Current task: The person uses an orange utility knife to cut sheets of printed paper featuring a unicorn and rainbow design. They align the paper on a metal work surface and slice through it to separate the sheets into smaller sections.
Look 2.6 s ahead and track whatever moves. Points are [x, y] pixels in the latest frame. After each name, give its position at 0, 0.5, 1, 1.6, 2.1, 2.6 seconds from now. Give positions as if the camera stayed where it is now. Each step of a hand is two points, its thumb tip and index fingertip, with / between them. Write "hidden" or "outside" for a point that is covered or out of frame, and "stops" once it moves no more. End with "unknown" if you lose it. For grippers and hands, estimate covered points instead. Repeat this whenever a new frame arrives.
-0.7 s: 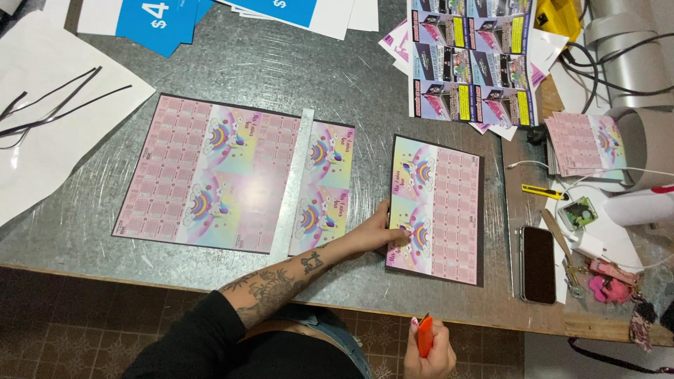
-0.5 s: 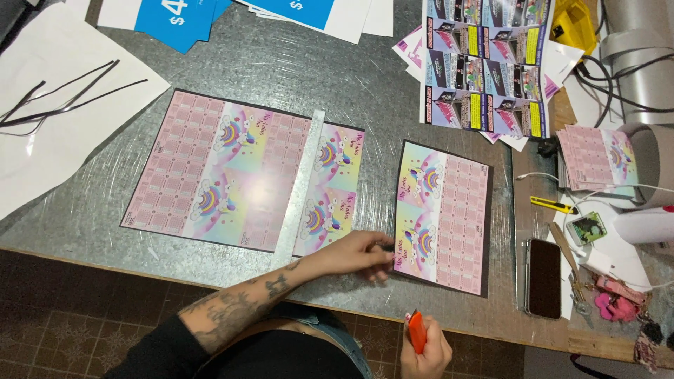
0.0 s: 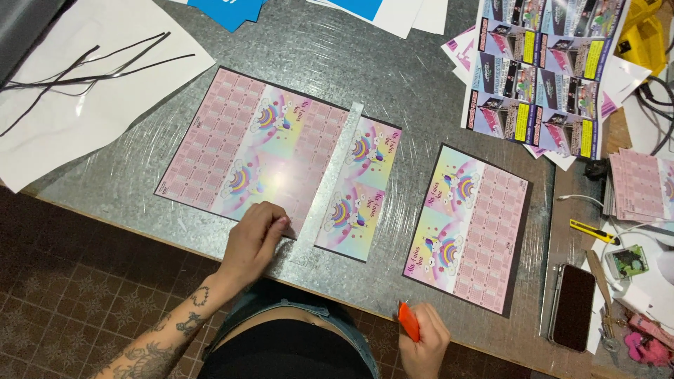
orange utility knife: [409, 322] [363, 307] [407, 296] [403, 288] [385, 291] [386, 285]
metal ruler: [327, 187] [335, 208] [376, 218] [401, 219] stops
left hand: [284, 220]/[285, 226] [313, 299]/[317, 274] [356, 325]/[372, 309] [357, 307]/[367, 291] [322, 294]/[335, 279] [316, 233]/[317, 232]
right hand: [414, 323]/[412, 329] [345, 312]/[345, 278] [378, 294]/[368, 280] [406, 318]/[413, 282] [389, 311]/[387, 285] [392, 301]/[389, 278]

